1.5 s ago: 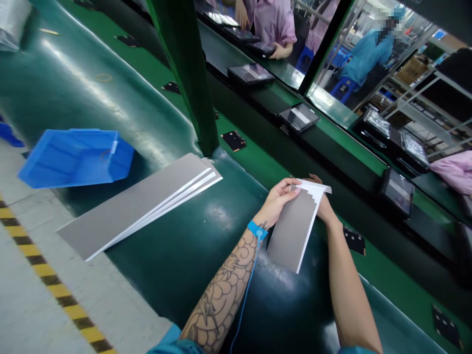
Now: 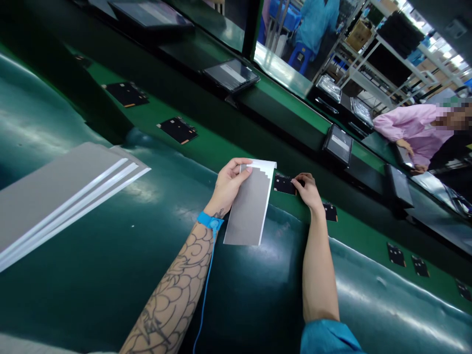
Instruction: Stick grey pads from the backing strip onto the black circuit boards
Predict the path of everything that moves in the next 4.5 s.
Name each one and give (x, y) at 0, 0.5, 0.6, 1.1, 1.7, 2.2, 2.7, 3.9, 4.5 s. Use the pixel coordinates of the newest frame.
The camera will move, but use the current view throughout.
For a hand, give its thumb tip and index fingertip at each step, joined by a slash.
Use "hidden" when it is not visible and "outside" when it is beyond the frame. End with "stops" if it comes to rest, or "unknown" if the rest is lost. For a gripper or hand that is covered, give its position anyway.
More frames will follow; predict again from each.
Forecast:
backing strip of grey pads: (249, 204) (263, 209) (262, 209) (262, 209) (261, 208) (261, 210) (261, 210) (258, 213) (256, 211)
left hand: (253, 168)/(250, 165) (265, 180)/(267, 170) (265, 181)/(268, 171) (262, 181)/(269, 172) (262, 180)/(265, 172) (261, 181)/(266, 173) (262, 181)/(266, 174) (271, 181)/(267, 175) (267, 177)/(265, 175)
right hand: (293, 178)/(294, 182) (284, 175)/(282, 173) (273, 177)/(270, 175) (267, 180)/(265, 178) (295, 175)/(293, 177) (305, 191)/(305, 194) (307, 193)/(310, 193) (288, 183)/(283, 177) (283, 184)/(278, 180)

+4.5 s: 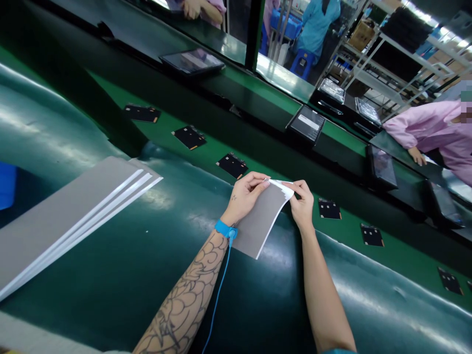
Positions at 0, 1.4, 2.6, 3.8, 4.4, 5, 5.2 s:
backing strip of grey pads: (261, 216) (261, 218) (263, 226) (249, 213) (239, 206) (248, 213) (250, 213)
left hand: (270, 182)/(268, 180) (270, 187)/(272, 183) (274, 193)/(275, 193) (251, 181)/(249, 184) (237, 173)/(235, 174) (251, 180)/(248, 182) (257, 183)/(256, 178)
right hand: (287, 189)/(282, 184) (283, 191)/(280, 188) (280, 191)/(277, 192) (293, 182)/(291, 184) (286, 188)/(285, 190) (266, 191)/(269, 179) (267, 190)/(267, 186)

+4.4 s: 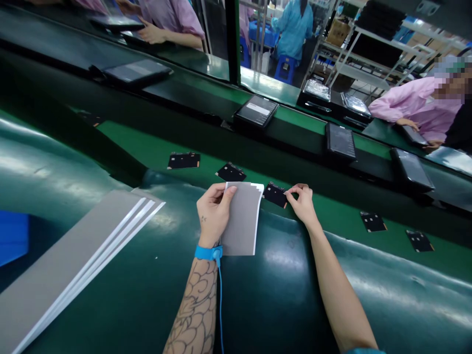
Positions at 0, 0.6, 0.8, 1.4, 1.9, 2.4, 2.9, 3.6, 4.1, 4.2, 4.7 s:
backing strip of grey pads: (242, 218) (251, 224) (254, 224) (255, 226) (257, 227) (257, 227) (257, 226) (258, 228) (262, 230) stops
left hand: (235, 187)/(234, 188) (249, 191)/(248, 193) (255, 193)/(254, 188) (256, 192)/(254, 192) (258, 193)/(257, 193) (260, 194)/(258, 194) (257, 192)/(254, 193) (262, 194)/(257, 194) (265, 195)/(261, 196) (267, 196)/(263, 196) (272, 199)/(269, 200)
right hand: (287, 192)/(286, 194) (266, 200)/(267, 187) (266, 198)/(266, 194) (267, 199)/(267, 194) (273, 195)/(271, 196) (274, 194)/(274, 196) (288, 187)/(287, 189) (312, 203)/(312, 205) (310, 196)/(311, 195) (298, 197)/(297, 195) (283, 200)/(282, 202)

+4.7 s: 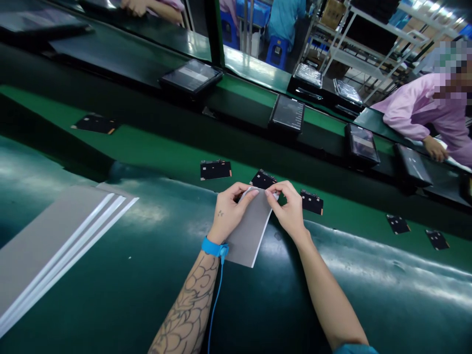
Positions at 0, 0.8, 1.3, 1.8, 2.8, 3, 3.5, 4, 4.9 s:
right hand: (269, 192)/(268, 195) (288, 183)/(288, 184) (289, 185)/(293, 183) (268, 191)/(266, 192) (296, 182)/(296, 183) (300, 187)/(301, 189) (302, 190)/(304, 191) (278, 190)/(276, 188) (270, 190)/(270, 194)

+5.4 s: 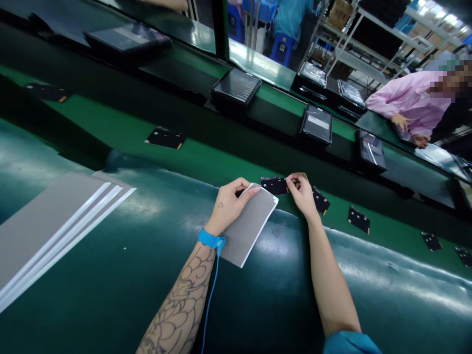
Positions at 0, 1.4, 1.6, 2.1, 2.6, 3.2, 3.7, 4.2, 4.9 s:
black circuit board: (274, 185) (286, 186) (282, 184) (305, 193) stops
right hand: (288, 178)/(288, 180) (283, 196)/(287, 179) (276, 187)/(281, 176) (263, 187)/(264, 190) (283, 178)/(283, 180) (298, 186)/(298, 189) (302, 181)/(308, 181) (261, 196)/(263, 186) (265, 190)/(266, 187)

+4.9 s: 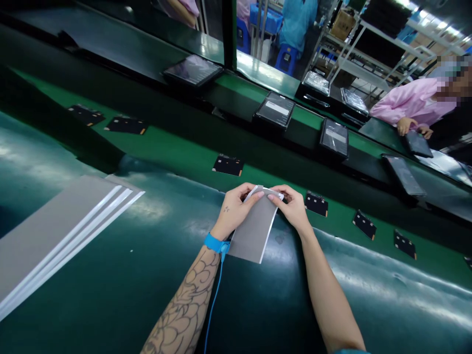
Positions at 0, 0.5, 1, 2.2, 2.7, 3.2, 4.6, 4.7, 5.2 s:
right hand: (269, 196)/(270, 192) (269, 196)/(270, 194) (268, 196)/(268, 190) (275, 178)/(276, 181) (265, 171)/(267, 174) (276, 165)/(279, 161) (277, 178)/(277, 182) (281, 179)/(283, 183) (284, 182)/(283, 185)

